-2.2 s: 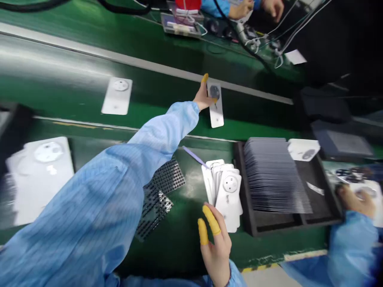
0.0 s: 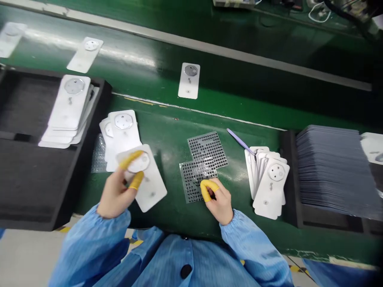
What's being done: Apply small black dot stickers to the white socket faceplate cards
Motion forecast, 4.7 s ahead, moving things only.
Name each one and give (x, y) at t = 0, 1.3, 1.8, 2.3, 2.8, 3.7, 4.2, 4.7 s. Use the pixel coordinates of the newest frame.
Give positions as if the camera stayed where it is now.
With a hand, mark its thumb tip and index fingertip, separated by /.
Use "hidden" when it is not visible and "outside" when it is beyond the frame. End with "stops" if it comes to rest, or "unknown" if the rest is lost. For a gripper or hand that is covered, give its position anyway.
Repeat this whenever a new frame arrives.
white faceplate card with round grey panel: (144, 178) (196, 192) (197, 195) (201, 208) (192, 213) (189, 200) (184, 194) (146, 174)
clear sheet of black dot stickers: (198, 180) hidden hidden hidden (200, 170) (200, 170) (200, 170) (200, 180)
left hand: (151, 175)/(144, 157) (187, 198)/(196, 197) (187, 203)/(195, 206) (200, 199)/(201, 185) (198, 205)/(201, 203) (193, 188)/(192, 184) (193, 184)/(190, 175) (149, 162)/(129, 137)
right hand: (206, 188)/(202, 185) (197, 208)/(200, 184) (194, 214)/(202, 190) (214, 203)/(223, 180) (205, 209)/(218, 193) (201, 198)/(209, 180) (195, 197)/(201, 183) (211, 186)/(208, 180)

